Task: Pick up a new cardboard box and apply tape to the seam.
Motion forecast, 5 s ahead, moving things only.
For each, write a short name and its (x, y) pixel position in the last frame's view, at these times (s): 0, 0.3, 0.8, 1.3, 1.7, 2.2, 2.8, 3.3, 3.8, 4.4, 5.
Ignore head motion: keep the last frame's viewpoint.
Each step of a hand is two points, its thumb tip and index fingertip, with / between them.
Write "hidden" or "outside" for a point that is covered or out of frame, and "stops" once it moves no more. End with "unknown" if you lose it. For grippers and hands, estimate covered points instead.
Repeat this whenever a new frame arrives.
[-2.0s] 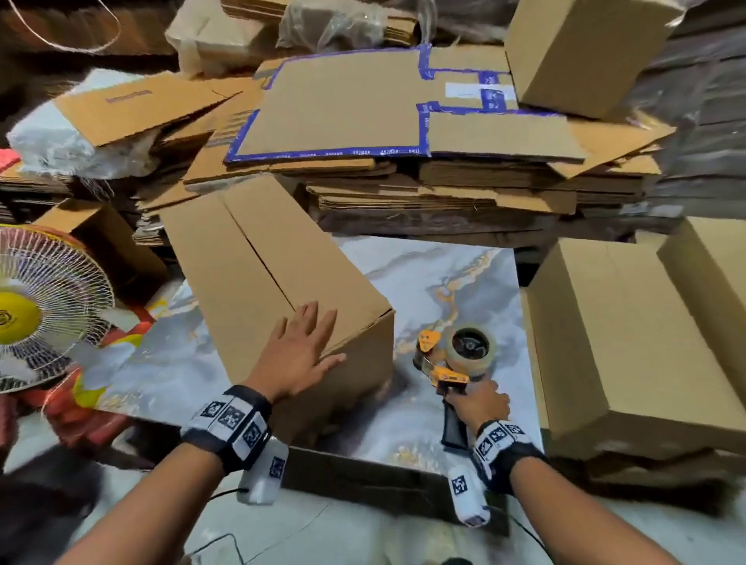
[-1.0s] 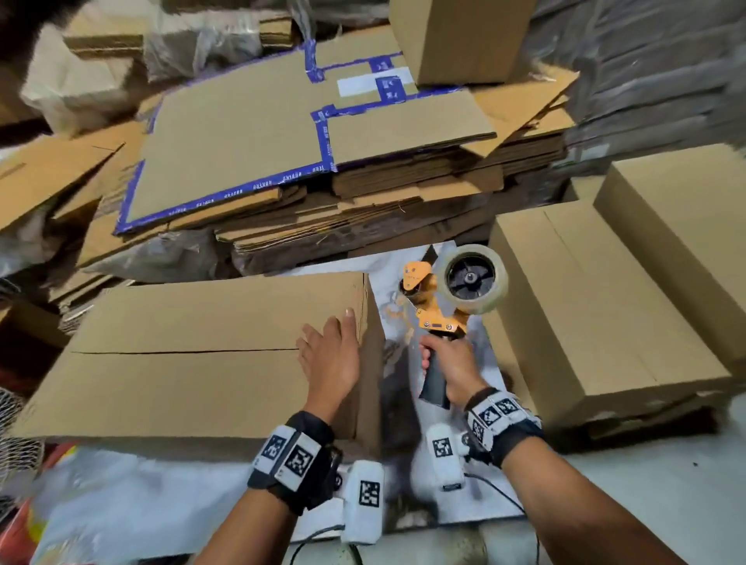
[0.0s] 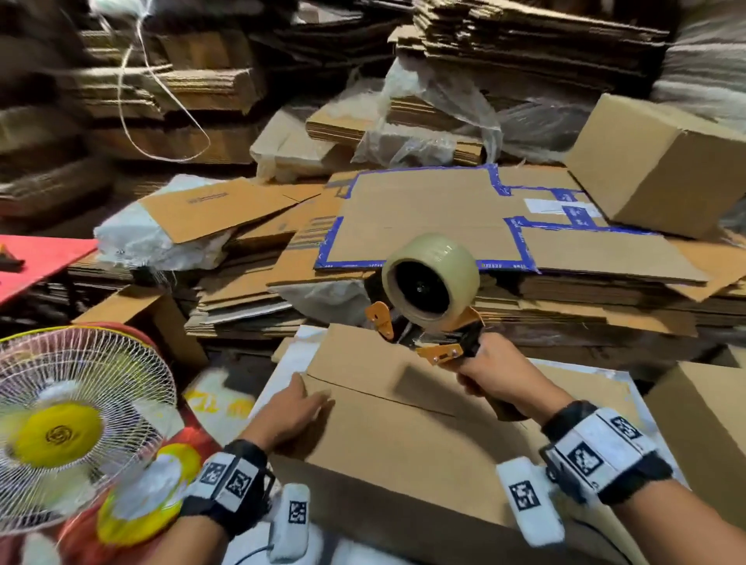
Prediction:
orange tape dispenser with clear tape roll: (429, 310) (375, 312) (372, 321) (423, 355) (444, 371) (389, 334) (359, 330) (362, 359) (362, 368) stops
left hand: (326, 392)/(305, 386) (297, 341)/(313, 348) (327, 367)/(333, 357) (375, 409)/(381, 397) (403, 440)/(416, 444) (347, 387)/(352, 392) (286, 347)/(276, 360) (292, 355)/(286, 363) (308, 377)/(305, 380) (305, 377)/(326, 380) (318, 391)/(322, 380)
right hand: (439, 362)/(449, 367) (390, 365)/(397, 368) (388, 379)/(396, 382) (448, 407)/(475, 414) (486, 425)/(517, 433) (421, 389)/(437, 394) (383, 374)/(380, 378) (387, 395)/(401, 394) (396, 402)/(409, 399) (402, 399)/(410, 399) (389, 401)/(401, 402)

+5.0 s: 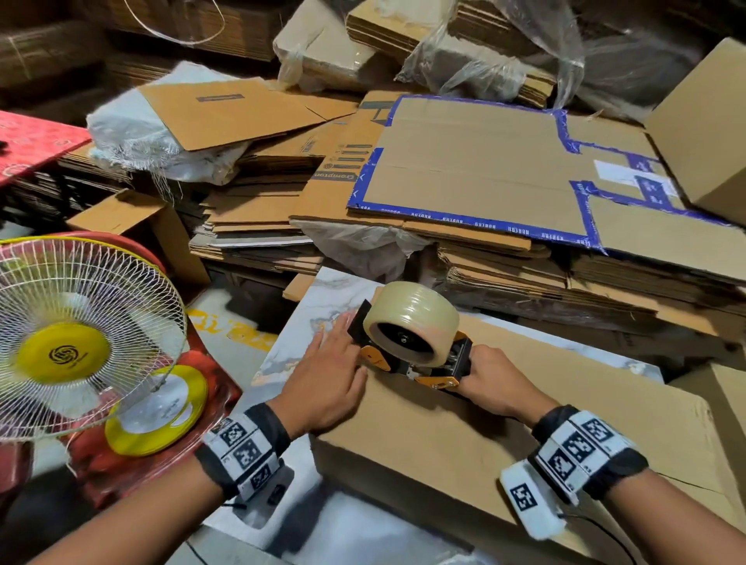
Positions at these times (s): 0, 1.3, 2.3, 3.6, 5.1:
orange tape dispenser with clear tape roll: (411, 340) (456, 363) (570, 407) (731, 465) outside
left hand: (367, 362)/(366, 346) (434, 413)/(410, 356) (547, 468)/(492, 428) (659, 522)/(611, 441) (669, 484)/(672, 439)
right hand: (441, 382)/(453, 384) (507, 403)/(514, 403) (624, 454)/(645, 458) outside outside

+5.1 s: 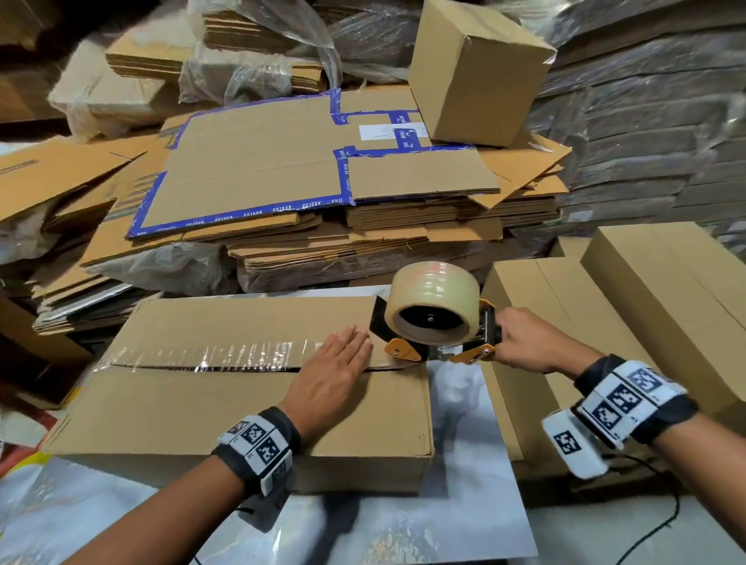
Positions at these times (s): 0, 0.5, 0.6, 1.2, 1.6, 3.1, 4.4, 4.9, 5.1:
orange tape dispenser with clear tape roll: (437, 320) (425, 327) (425, 324) (449, 311) (427, 320) (489, 335) (446, 340) (458, 373) (452, 384)
left hand: (363, 373)/(366, 338) (376, 392)/(366, 334) (370, 405)/(361, 332) (335, 342)/(338, 342) (322, 349)/(321, 350) (429, 383)/(406, 342) (403, 381)/(383, 345) stops
right hand: (471, 354)/(498, 355) (472, 358)/(497, 354) (469, 357)/(495, 354) (480, 350)/(503, 349) (464, 355)/(489, 351) (511, 370)/(537, 368) (475, 377)/(499, 377) (450, 425)/(457, 427) (435, 429)/(439, 436)

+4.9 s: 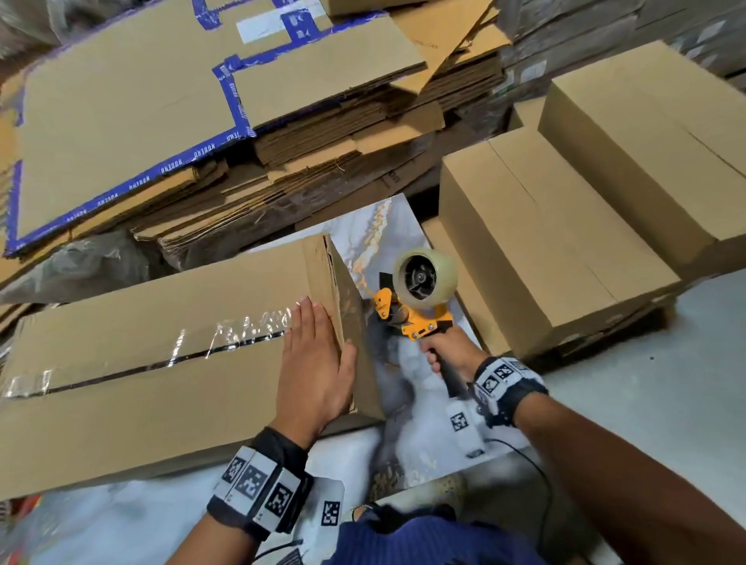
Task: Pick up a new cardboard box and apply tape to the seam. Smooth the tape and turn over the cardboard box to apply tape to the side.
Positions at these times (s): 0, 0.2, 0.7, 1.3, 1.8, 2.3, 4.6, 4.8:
left hand: (348, 341)/(317, 302) (353, 341)/(319, 302) (294, 322)/(283, 298) (206, 314)/(203, 309) (197, 326)/(194, 326) (203, 352)/(186, 314) (322, 344)/(320, 296) (324, 344)/(322, 295)
right hand: (426, 354)/(431, 354) (413, 360)/(417, 367) (379, 290)/(383, 319) (360, 287)/(363, 296) (347, 292)/(345, 307) (372, 286)/(362, 284) (338, 313)/(330, 295) (351, 321)/(331, 299)

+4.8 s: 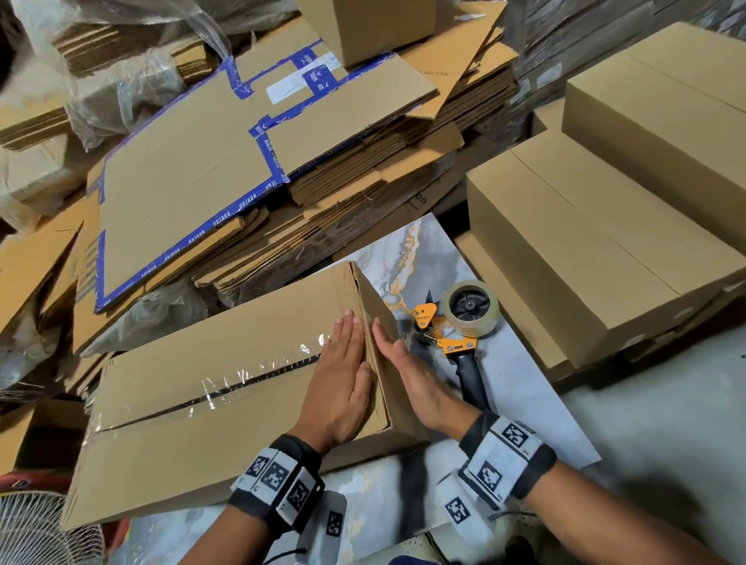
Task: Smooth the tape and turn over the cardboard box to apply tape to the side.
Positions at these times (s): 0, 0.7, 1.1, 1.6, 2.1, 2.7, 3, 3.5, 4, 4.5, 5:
left hand: (368, 363)/(362, 318) (320, 372)/(308, 334) (292, 387)/(271, 349) (208, 412)/(200, 376) (164, 448)/(175, 392) (125, 449)/(126, 406) (133, 449)/(132, 404) (168, 446)/(179, 391) (217, 435)/(221, 377) (302, 395)/(288, 348) (350, 365)/(339, 320)
right hand: (390, 338)/(370, 320) (357, 347)/(343, 304) (306, 376)/(338, 324) (298, 376)/(309, 337) (244, 398)/(260, 356) (160, 440)/(172, 398) (177, 431)/(193, 390) (189, 424)/(216, 375) (299, 337)/(357, 291) (343, 319)/(358, 329) (363, 315)/(355, 330)

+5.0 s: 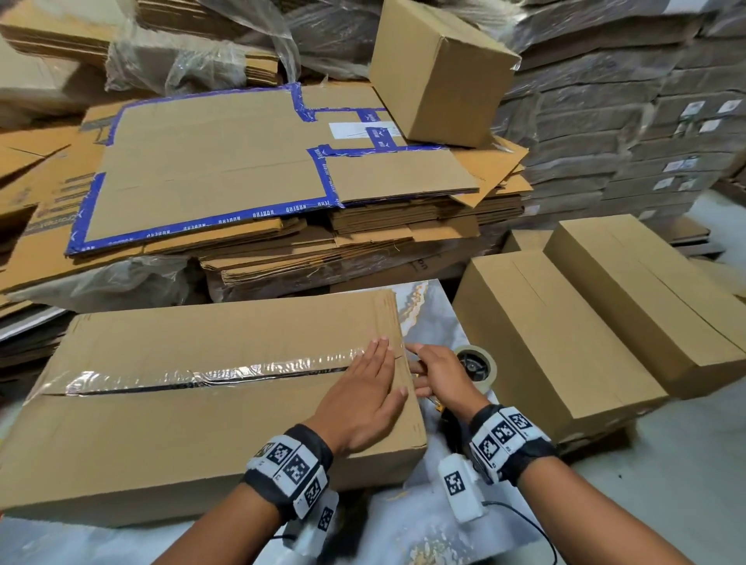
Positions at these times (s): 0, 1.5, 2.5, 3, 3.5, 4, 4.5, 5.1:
left hand: (404, 387)/(393, 344) (396, 402)/(361, 355) (424, 404)/(394, 351) (403, 394)/(394, 347) (414, 385)/(386, 343) (424, 397)/(401, 345) (392, 398)/(370, 349) (287, 413)/(275, 360)
right hand: (413, 345)/(399, 357) (387, 354)/(401, 368) (423, 333)/(401, 332) (419, 332)/(397, 332) (401, 351)/(388, 336) (407, 333)/(390, 340) (411, 336)/(394, 332) (301, 392)/(306, 351)

